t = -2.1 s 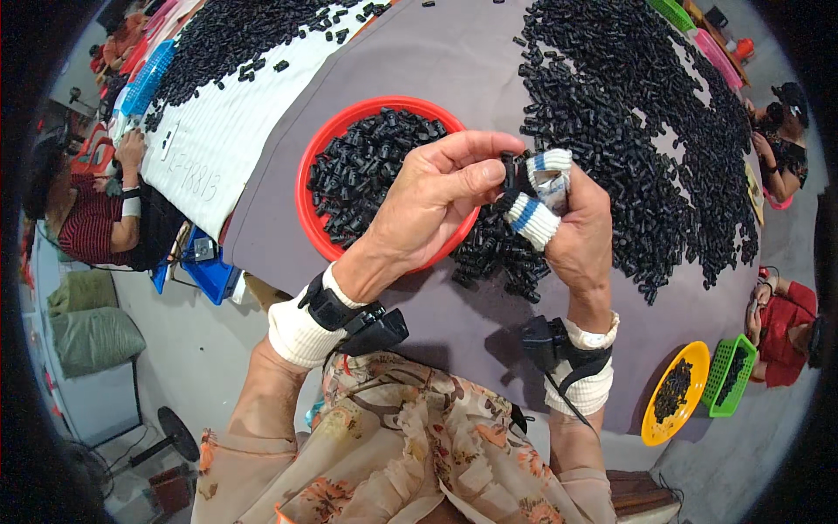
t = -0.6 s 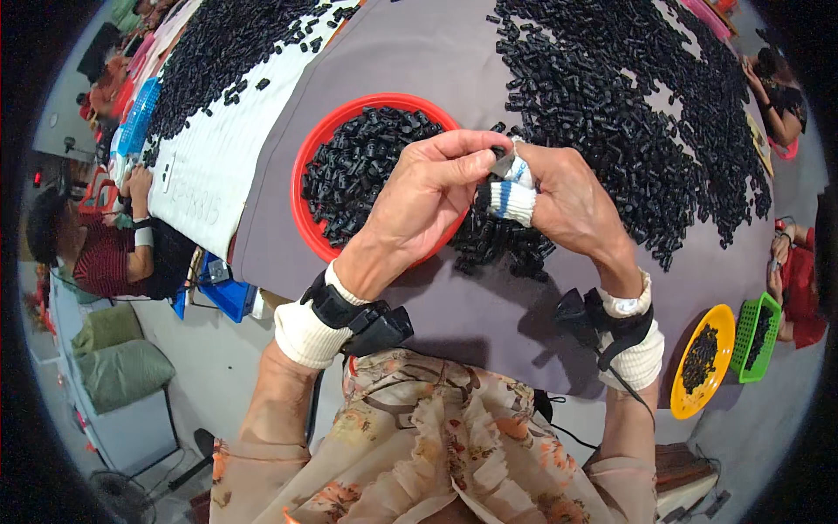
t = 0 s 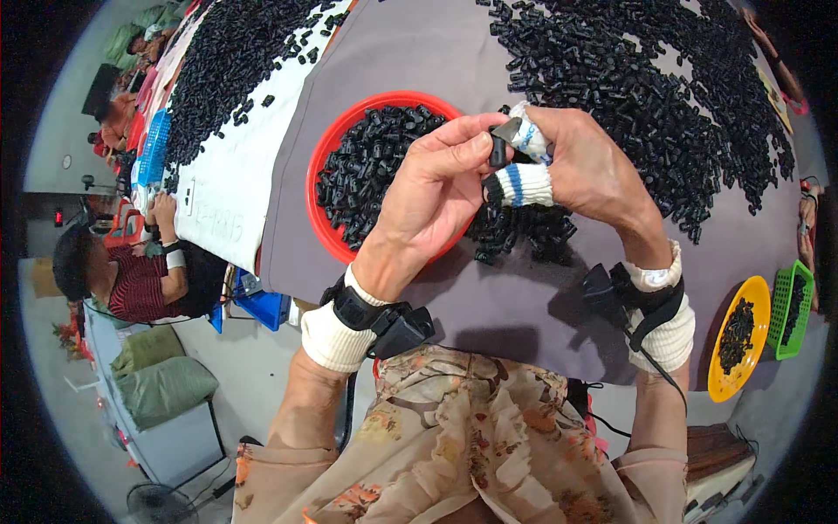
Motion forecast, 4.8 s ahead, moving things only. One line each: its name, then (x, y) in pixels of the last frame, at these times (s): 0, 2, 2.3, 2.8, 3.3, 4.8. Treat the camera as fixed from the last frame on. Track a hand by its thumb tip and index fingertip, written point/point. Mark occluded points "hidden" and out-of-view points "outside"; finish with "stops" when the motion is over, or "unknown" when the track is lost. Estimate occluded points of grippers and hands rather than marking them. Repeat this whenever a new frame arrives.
small blade with cloth-wrapped handle: (520, 134) (539, 162) (530, 170) (538, 177) (558, 141) (573, 144)
small black plastic part: (498, 151) (508, 167) (504, 171) (504, 167) (455, 142) hidden
left hand: (481, 137)/(504, 121) (498, 162)/(495, 139) (484, 164)/(491, 146) (482, 180)/(490, 156) (423, 144)/(450, 112) (419, 177)/(420, 160)
right hand: (491, 188)/(513, 156) (499, 191)/(512, 142) (488, 205)/(501, 159) (492, 213)/(507, 158) (499, 184)/(531, 151) (559, 166)/(561, 170)

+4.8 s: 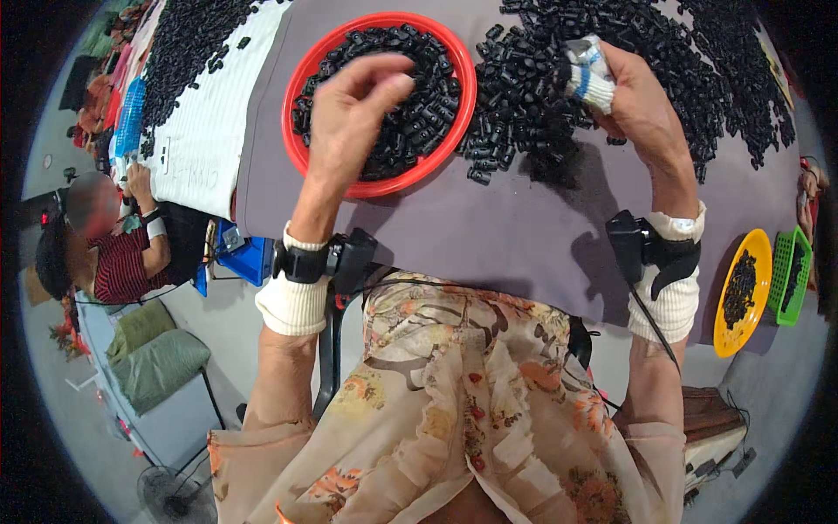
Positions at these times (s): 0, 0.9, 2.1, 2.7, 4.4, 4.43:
small blade with cloth-wrapped handle: (581, 54) (583, 60) (533, 37) (543, 39) (530, 42) (529, 43)
small black plastic part: hidden (481, 78) (482, 40) (469, 36) (489, 50) (487, 51)
left hand: (408, 86)/(409, 71) (465, 63)/(487, 64) (460, 26)/(472, 29) (435, 23)/(463, 12) (466, 42)/(481, 28) (465, 42)/(481, 27)
right hand: (568, 75)/(569, 81) (538, 86)/(539, 57) (485, 57)/(495, 34) (488, 69)/(508, 54) (481, 77)/(488, 25) (481, 80)/(487, 24)

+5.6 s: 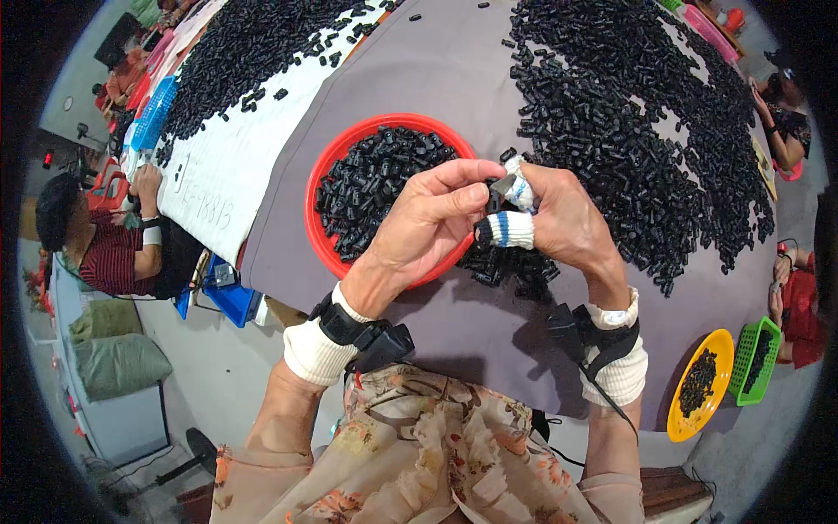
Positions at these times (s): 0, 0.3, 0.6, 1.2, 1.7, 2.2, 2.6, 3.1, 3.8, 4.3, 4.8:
small blade with cloth-wrapped handle: (515, 190) (510, 194) (504, 192) (508, 189) (499, 196) (502, 191) (505, 188) (495, 191) (500, 188) (491, 183) (482, 187)
small black plastic part: (494, 198) (491, 201) (484, 200) (483, 199) (480, 198) (483, 197) (478, 192) (476, 199) (475, 196) (457, 188) (459, 198)
left hand: (480, 189)/(500, 170) (478, 187)/(497, 171) (473, 185)/(491, 171) (474, 185)/(493, 169) (470, 187)/(486, 170) (472, 185)/(490, 169) (468, 180)/(484, 164) (466, 184)/(482, 169) (471, 190)/(474, 164) (441, 179)/(455, 158) (444, 184)/(463, 168)
right hand: (486, 225)/(506, 203) (484, 220)/(501, 203) (478, 220)/(488, 200) (479, 227)/(500, 204) (472, 226)/(489, 203) (474, 224)/(488, 199) (473, 222)/(488, 201) (466, 224)/(480, 202) (467, 217)/(474, 175) (452, 209)/(470, 171) (453, 223)/(487, 202)

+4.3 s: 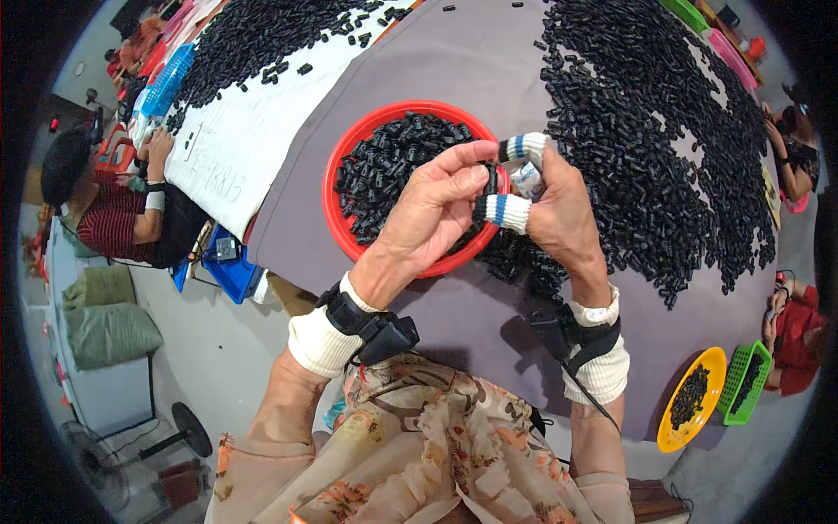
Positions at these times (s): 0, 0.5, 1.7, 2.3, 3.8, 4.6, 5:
small blade with cloth-wrapped handle: (525, 178) (515, 181) (596, 211) (587, 219) (544, 163) (537, 168) (543, 163)
left hand: (476, 168)/(491, 150) (480, 174)/(500, 160) (494, 250)/(500, 239) (510, 253)/(509, 240) (501, 144)/(527, 134) (507, 147)/(530, 139) (506, 152)/(530, 142)
right hand: (485, 199)/(504, 164) (485, 213)/(517, 196) (579, 228)/(579, 226) (564, 237)/(569, 233) (509, 201)/(523, 178) (503, 195)/(530, 183) (513, 198)/(534, 182)

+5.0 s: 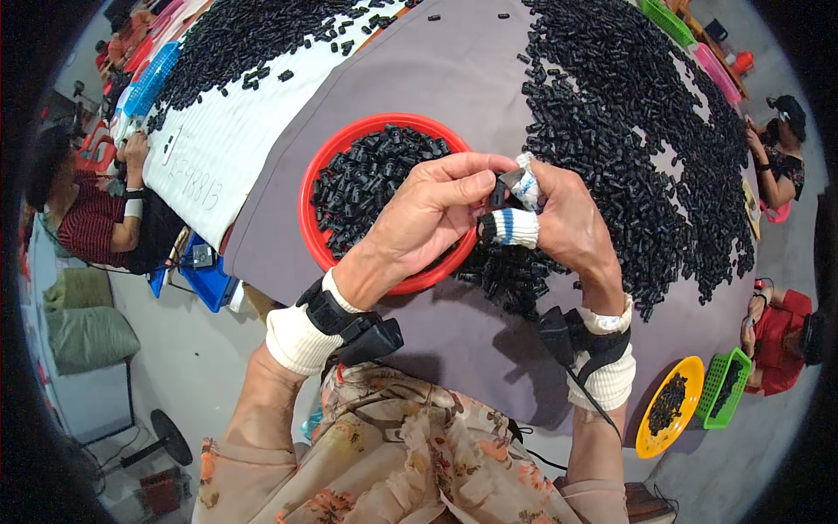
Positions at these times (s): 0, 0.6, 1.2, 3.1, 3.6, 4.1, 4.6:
small blade with cloth-wrapped handle: (521, 183) (516, 193) (520, 194) (530, 193) (518, 194) (516, 198) (514, 200)
left hand: (484, 173)/(508, 163) (487, 175)/(508, 169) (488, 183)/(510, 174) (485, 181)/(501, 166) (485, 185)/(503, 173) stops
right hand: (489, 219)/(510, 202) (483, 220)/(506, 205) (486, 224)/(505, 207) (487, 214)/(510, 182) (488, 228)/(508, 207) (484, 230)/(504, 212) (482, 229)/(501, 211)

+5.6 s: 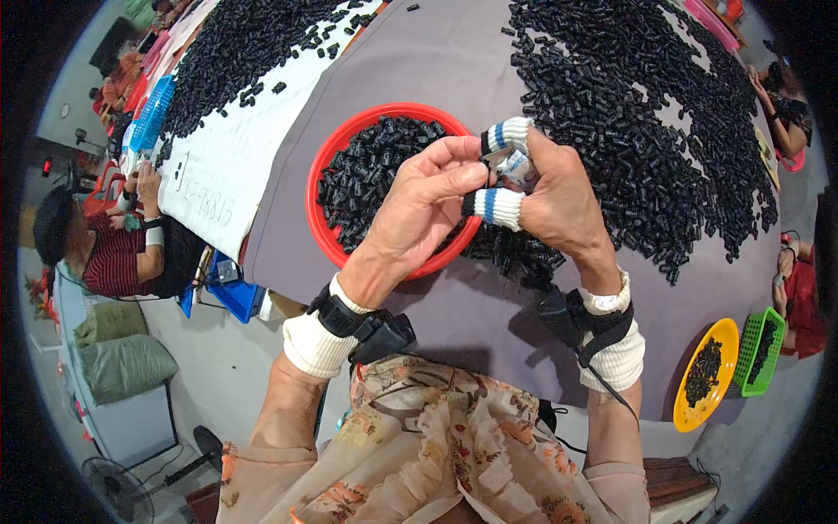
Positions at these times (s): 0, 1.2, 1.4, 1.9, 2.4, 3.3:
small blade with cloth-wrapped handle: (515, 165) (517, 163) (514, 165) (509, 170) (504, 172) (499, 172)
right hand: (479, 199)/(490, 150) (482, 199)/(506, 171) (484, 207)/(505, 180) (482, 214)/(505, 187) (477, 213)/(501, 188) (470, 213)/(499, 189)

